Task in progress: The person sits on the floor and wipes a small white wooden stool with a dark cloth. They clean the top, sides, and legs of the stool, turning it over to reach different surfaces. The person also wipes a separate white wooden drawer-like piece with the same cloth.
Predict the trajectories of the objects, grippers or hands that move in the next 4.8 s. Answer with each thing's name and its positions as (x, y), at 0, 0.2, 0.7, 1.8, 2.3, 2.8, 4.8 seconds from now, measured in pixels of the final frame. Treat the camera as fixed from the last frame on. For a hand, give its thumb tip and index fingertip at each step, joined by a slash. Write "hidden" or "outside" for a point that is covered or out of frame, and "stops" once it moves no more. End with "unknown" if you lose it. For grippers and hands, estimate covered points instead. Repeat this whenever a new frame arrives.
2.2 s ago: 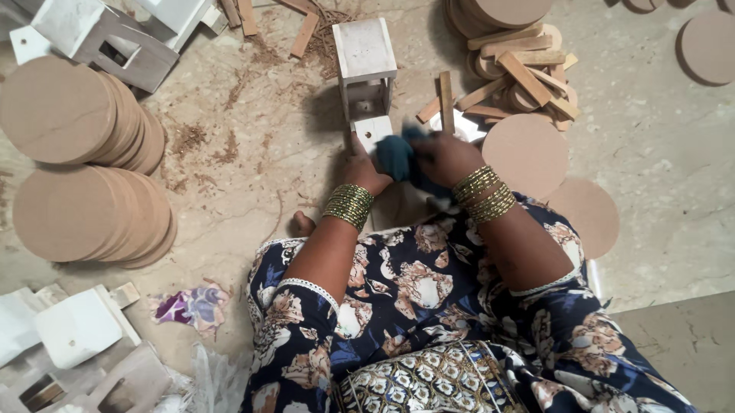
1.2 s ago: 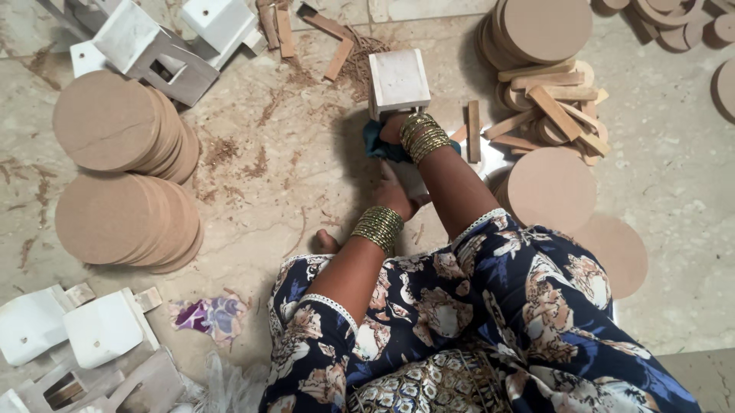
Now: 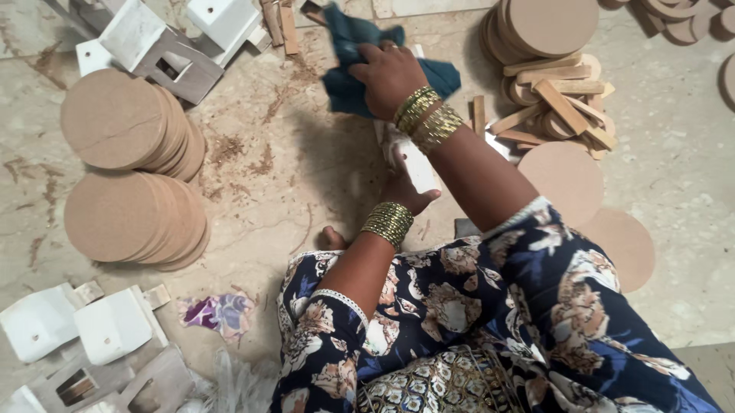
white wooden stool-like model with attached block: (400, 138) (401, 124) (411, 100) (399, 110) (392, 116) (406, 104) (409, 111)
dark teal cloth: (365, 69) (382, 79) (425, 118) (442, 97) (405, 55) (445, 155) (444, 203)
left hand: (440, 193)/(392, 141) (441, 191)/(400, 147) (439, 194)/(400, 142) (437, 190)/(390, 142) (434, 194)/(386, 143) (433, 187)/(387, 132) (423, 150)/(421, 145)
right hand: (375, 91)/(359, 83) (371, 108)/(359, 94) (439, 145)/(426, 136) (455, 123)/(448, 97) (411, 42)/(418, 22) (453, 160)/(449, 149) (394, 216)/(397, 198)

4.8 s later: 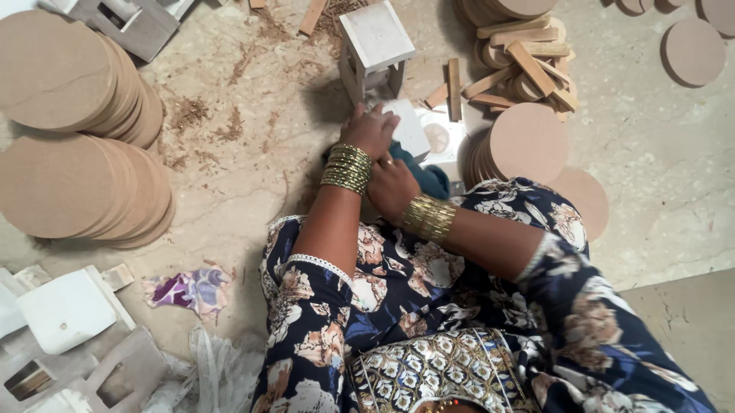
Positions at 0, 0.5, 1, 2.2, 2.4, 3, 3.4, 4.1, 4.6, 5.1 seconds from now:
white wooden stool-like model with attached block: (381, 78) (387, 80) (383, 76) (354, 81) (354, 79) (348, 80) (345, 79) (351, 80) (358, 85) (379, 82)
dark teal cloth: (418, 172) (429, 182) (424, 175) (407, 167) (424, 147) (396, 138) (397, 114) (397, 127) (400, 151) (363, 115)
left hand: (396, 118)/(393, 114) (409, 139)/(401, 126) (414, 147)/(406, 124) (389, 154)/(363, 115) (385, 161)/(359, 114) (376, 173)/(345, 111) (377, 174)/(335, 110) (383, 171)/(340, 106) (379, 165)/(335, 109) (376, 178)/(346, 138)
right hand: (369, 187)/(370, 169) (379, 181)/(382, 169) (365, 175)/(367, 152) (417, 148)/(414, 137) (433, 147)/(427, 125) (407, 171)/(385, 163) (395, 146)/(386, 122) (393, 163)/(386, 151) (417, 173)/(399, 165) (371, 134)/(364, 108)

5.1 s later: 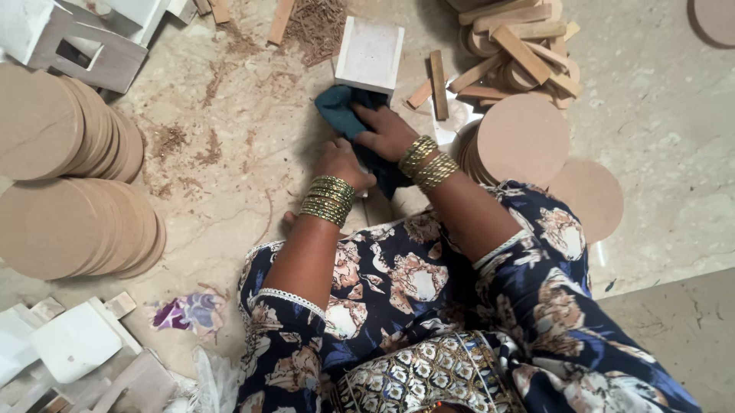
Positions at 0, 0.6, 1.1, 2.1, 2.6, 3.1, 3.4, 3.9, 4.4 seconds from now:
white wooden stool-like model with attached block: (366, 80) (370, 75) (376, 71) (369, 83) (368, 87) (349, 84) (347, 83) (345, 81) (334, 80)
dark teal cloth: (351, 117) (374, 116) (370, 113) (414, 75) (414, 79) (388, 130) (375, 123) (364, 142) (371, 135)
left hand: (372, 180)/(339, 141) (380, 178)/(331, 141) (382, 166)/(346, 121) (378, 163)/(336, 115) (373, 165)/(332, 118) (339, 160)/(308, 109) (335, 159)/(304, 109) (326, 147)/(302, 100) (385, 113)/(337, 82)
right hand: (361, 137)/(353, 110) (331, 118)/(344, 107) (355, 129)/(356, 116) (394, 104)/(410, 79) (408, 107)/(415, 74) (402, 148)/(390, 128) (385, 130)/(373, 101) (388, 150)/(375, 131) (347, 167)/(341, 142)

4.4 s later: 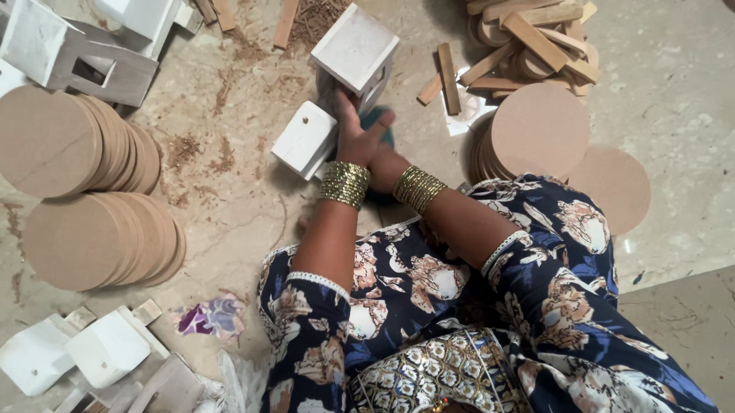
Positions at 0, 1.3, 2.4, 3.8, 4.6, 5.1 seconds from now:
white wooden stool-like model with attached block: (342, 80) (343, 108) (336, 76) (343, 95) (324, 96) (342, 107)
dark teal cloth: (381, 133) (400, 101) (417, 124) (411, 100) (365, 84) (410, 132)
left hand: (394, 110)/(345, 82) (386, 139)/(313, 123) (379, 116)/(299, 85) (386, 136)/(366, 101) (364, 122)/(346, 106) (341, 111)/(323, 108)
right hand: (358, 167)/(352, 141) (400, 139)/(392, 97) (420, 124)/(411, 108) (398, 140)/(392, 114) (381, 120)/(385, 79) (412, 110)/(404, 105)

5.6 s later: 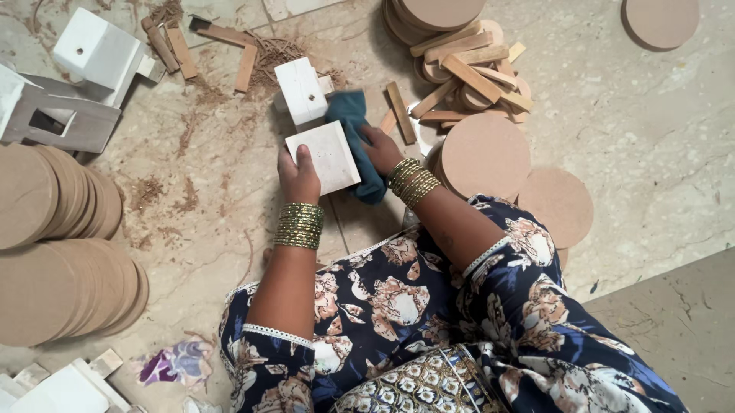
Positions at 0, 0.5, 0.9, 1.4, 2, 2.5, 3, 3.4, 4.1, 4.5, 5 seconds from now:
white wooden stool-like model with attached block: (318, 143) (325, 142) (317, 137) (313, 140) (309, 134) (308, 132) (307, 133) (310, 133) (313, 130) (316, 142) (319, 152)
dark teal cloth: (356, 140) (358, 106) (366, 157) (337, 114) (356, 133) (348, 131) (365, 165) (356, 139) (360, 149) (359, 134) (375, 175)
left hand: (304, 144)/(292, 140) (344, 153)/(300, 129) (332, 147)/(290, 125) (324, 147)/(278, 124) (318, 147)/(273, 123) (318, 145)/(272, 121) (316, 146)/(270, 120) (319, 145)/(273, 118) (326, 145)/(278, 117) (348, 185)/(290, 145) (337, 214)/(286, 176)
right hand: (346, 144)/(348, 128) (364, 130)/(363, 108) (361, 159)/(365, 150) (353, 156)/(342, 127) (350, 168)/(333, 150) (357, 167)/(341, 148) (373, 181)/(363, 161) (344, 180)/(331, 149) (357, 183)/(345, 143) (366, 163)/(358, 117) (393, 192)/(368, 163)

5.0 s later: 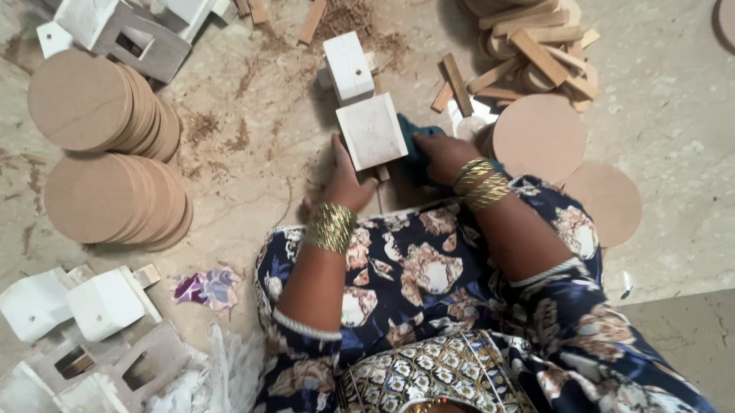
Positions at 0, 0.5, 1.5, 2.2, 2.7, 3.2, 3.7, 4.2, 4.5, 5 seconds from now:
dark teal cloth: (416, 149) (437, 176) (388, 177) (391, 189) (385, 191) (394, 197) (382, 189) (453, 165) (497, 137) (460, 152)
left hand: (372, 180)/(329, 137) (392, 165)/(385, 147) (390, 160)/(378, 149) (390, 165)/(378, 162) (391, 162)/(378, 158) stops
right hand: (431, 168)/(411, 136) (398, 169)/(398, 162) (401, 185)/(401, 169) (392, 183)/(395, 156) (397, 191)/(399, 170) (383, 211)/(380, 188) (391, 192)/(392, 177) (485, 150)/(493, 153) (586, 109)/(557, 76) (434, 182)/(418, 152)

